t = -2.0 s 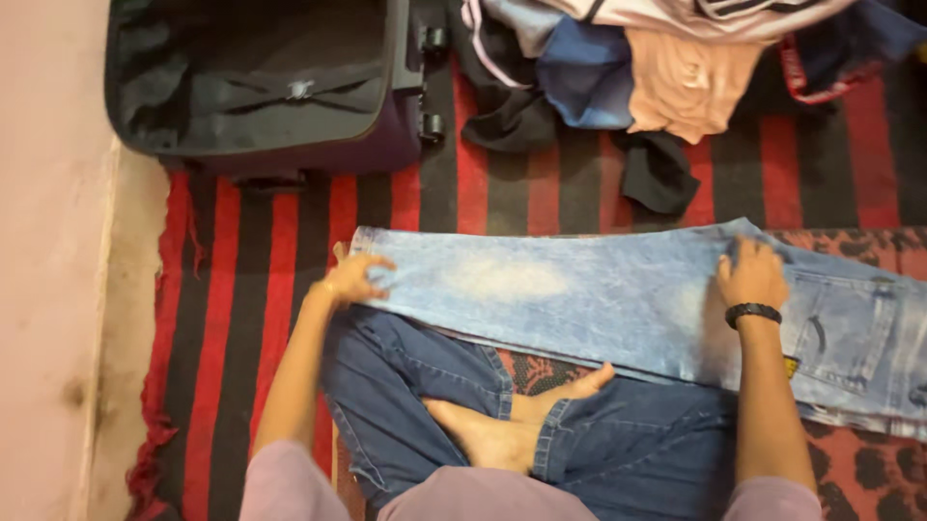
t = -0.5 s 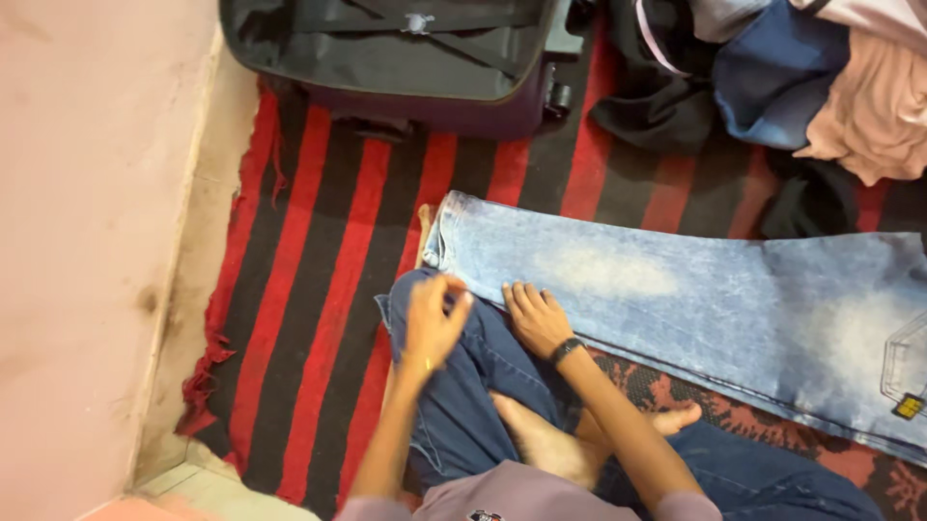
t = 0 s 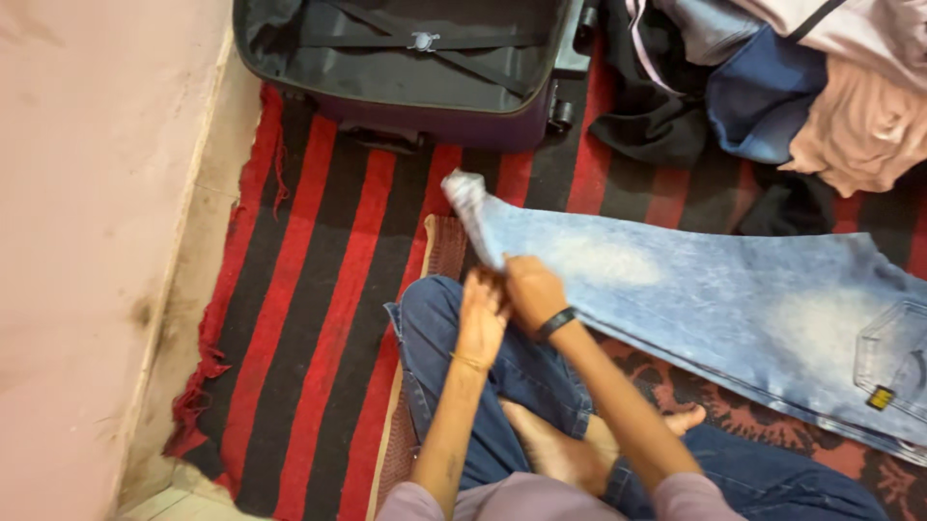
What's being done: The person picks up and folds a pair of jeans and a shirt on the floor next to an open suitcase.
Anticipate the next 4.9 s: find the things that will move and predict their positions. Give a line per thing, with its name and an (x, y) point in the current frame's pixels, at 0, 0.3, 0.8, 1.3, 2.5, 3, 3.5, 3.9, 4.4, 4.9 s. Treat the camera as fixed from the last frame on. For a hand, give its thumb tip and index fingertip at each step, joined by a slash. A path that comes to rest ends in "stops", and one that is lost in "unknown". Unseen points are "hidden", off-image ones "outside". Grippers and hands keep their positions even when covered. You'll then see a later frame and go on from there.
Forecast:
light blue faded jeans: (702, 301) (726, 311) (739, 315) (754, 316) (744, 341) (755, 319) (747, 325) (755, 337) (741, 323) (736, 328)
left hand: (479, 289)/(476, 270) (489, 264)/(444, 237) (491, 293)/(462, 218) (481, 268)/(444, 215) (601, 304)/(610, 269) (691, 347)/(714, 309) (571, 267)/(560, 228) (548, 249)/(528, 215) (646, 298)/(618, 249) (526, 246)/(498, 217)
right hand: (515, 285)/(513, 262) (582, 310)/(586, 293) (720, 385)/(728, 373) outside (783, 348)/(830, 325) (788, 285)/(838, 260) (735, 298)/(773, 270) (609, 316)/(633, 277) (735, 305)/(781, 276) (740, 311)/(785, 284)

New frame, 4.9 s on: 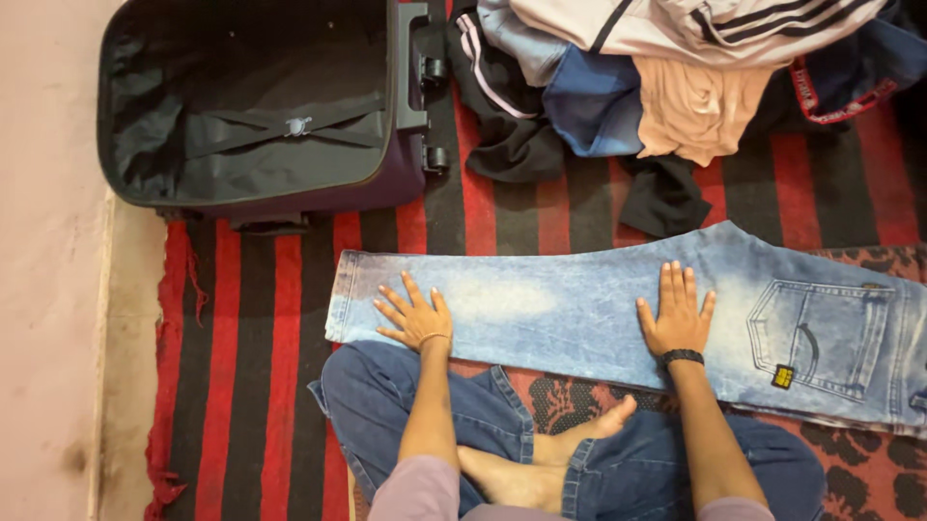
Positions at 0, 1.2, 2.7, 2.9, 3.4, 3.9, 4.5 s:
light blue faded jeans: (637, 318) (647, 316) (660, 322) stops
left hand: (438, 290)/(403, 270) (564, 325)/(541, 285) (493, 317)/(476, 279) (544, 337)/(532, 296) (606, 355)/(611, 313) stops
right hand: (640, 301)/(669, 265) (663, 298)/(702, 271) (671, 288)/(705, 253) (672, 289)/(706, 254) (683, 323)/(710, 280) (723, 293)/(755, 258) (718, 247)/(714, 230)

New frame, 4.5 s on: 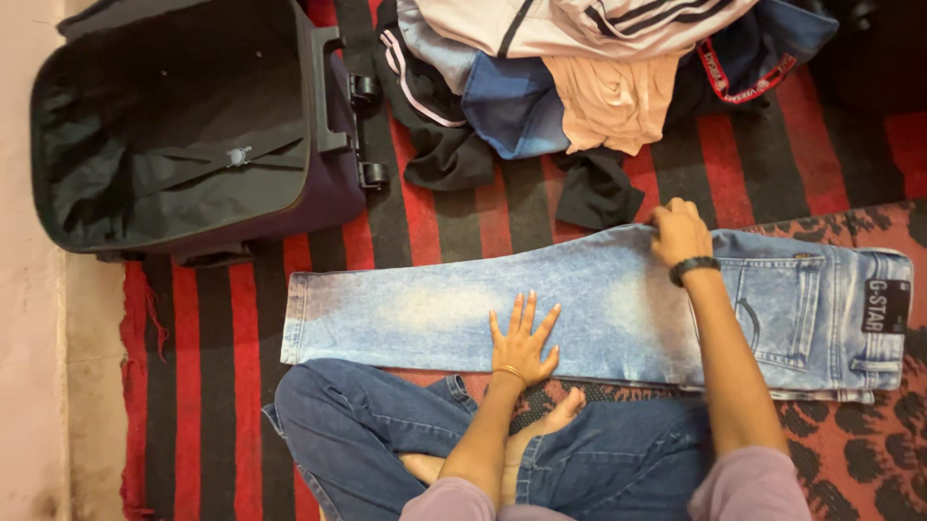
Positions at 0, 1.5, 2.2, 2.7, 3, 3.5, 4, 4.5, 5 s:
light blue faded jeans: (608, 310) (601, 319) (598, 317) (494, 323) (448, 321) (428, 312) (442, 315) (501, 318) (494, 317)
left hand: (556, 349)/(557, 306) (646, 322)/(663, 278) (660, 307)/(662, 279) (538, 288)/(561, 279) (449, 308)/(469, 292) (419, 305)/(434, 289) (430, 302)/(442, 289) (478, 310)/(489, 300) (388, 350)/(392, 336)
right hand: (660, 237)/(654, 221) (873, 326)/(879, 332) (873, 338)/(876, 338) (472, 355)/(481, 304) (351, 321)/(359, 296) (533, 275)/(555, 255) (557, 289)/(565, 282) (545, 325)/(567, 285) (516, 314)/(533, 274)

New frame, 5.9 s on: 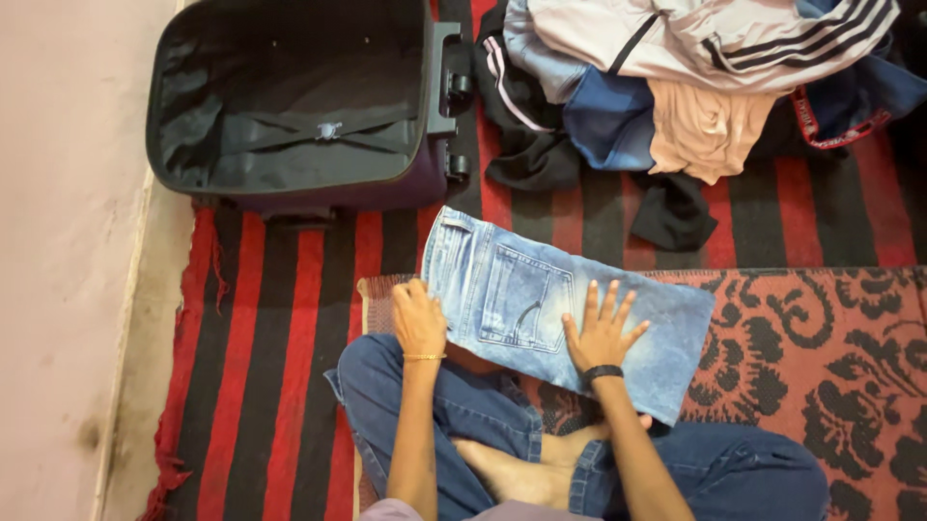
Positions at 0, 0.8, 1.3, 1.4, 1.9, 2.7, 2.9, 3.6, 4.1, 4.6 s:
light blue faded jeans: (562, 316) (572, 330) (559, 319) (558, 319) (559, 317) (563, 314) (537, 321) (503, 349) (602, 423) (642, 366)
left hand: (437, 303)/(422, 288) (592, 318)/(598, 274) (525, 279)/(514, 236) (546, 291)/(538, 251) (593, 323)/(594, 278) (557, 377)/(539, 328) (602, 387)/(574, 326) (492, 363)/(496, 327) (615, 446)/(655, 377) (493, 302)/(497, 250)
right hand: (565, 318)/(595, 285) (610, 331)/(634, 298) (629, 327)/(655, 294) (629, 328)/(655, 294) (636, 329)/(657, 294) (682, 328)/(683, 318) (630, 350)/(632, 329) (546, 470)/(533, 419) outside/(454, 484) (756, 390)/(724, 344)

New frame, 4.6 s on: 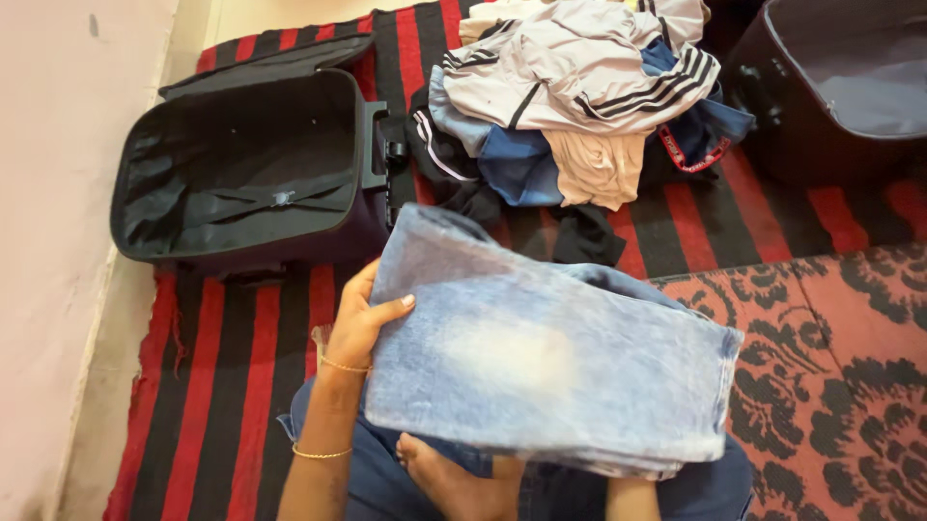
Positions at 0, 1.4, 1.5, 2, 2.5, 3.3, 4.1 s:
light blue faded jeans: (547, 355) (537, 345) (541, 341) (527, 334) (533, 339) (484, 327) (488, 326)
left hand: (411, 303)/(412, 263) (528, 356)/(512, 320) (537, 349)/(524, 319) (638, 364)/(610, 295) (546, 351)/(552, 311) (449, 325)/(438, 315) (443, 297)/(448, 310)
right hand: (649, 370)/(624, 338) (648, 336)/(625, 312) (647, 339)/(623, 314) (640, 348)/(616, 323) (621, 339)/(607, 316) (480, 319)/(474, 303) (449, 336)/(468, 301)

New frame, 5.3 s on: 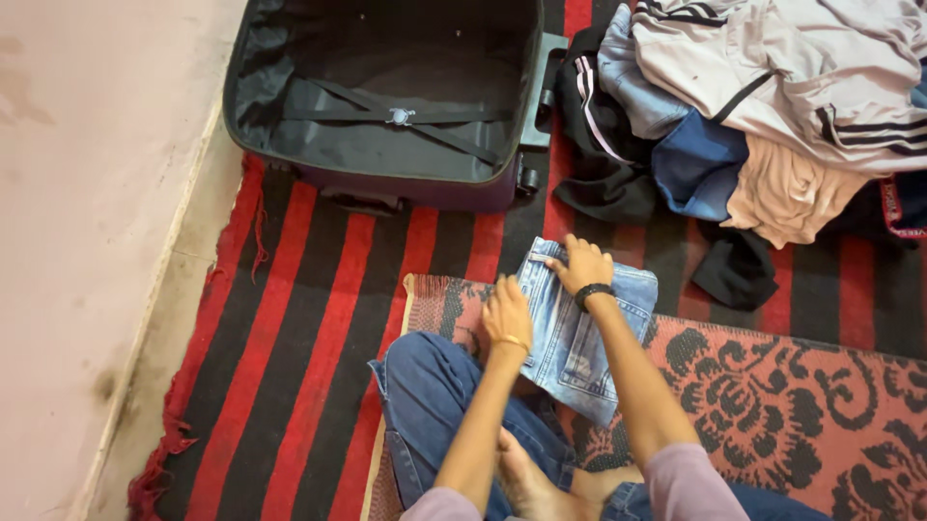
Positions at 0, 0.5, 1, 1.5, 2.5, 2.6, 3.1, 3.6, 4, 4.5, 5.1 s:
left hand: (531, 296)/(514, 278) (554, 312)/(527, 272) (550, 313)/(524, 273) (549, 327)/(521, 287) (612, 315)/(611, 276) (601, 317)/(606, 280) (552, 347)/(565, 313) (552, 344)/(565, 312) (541, 331)/(505, 297) (536, 323)/(499, 300) (533, 323)/(500, 310)
right hand: (546, 260)/(566, 245) (586, 303)/(620, 271) (583, 301)/(622, 270) (576, 347)/(604, 316) (567, 342)/(595, 310) (569, 341)/(597, 309) (554, 365)/(580, 334) (551, 366)/(577, 335) (534, 380)/(550, 346) (530, 381)/(549, 345) (586, 357)/(605, 327)

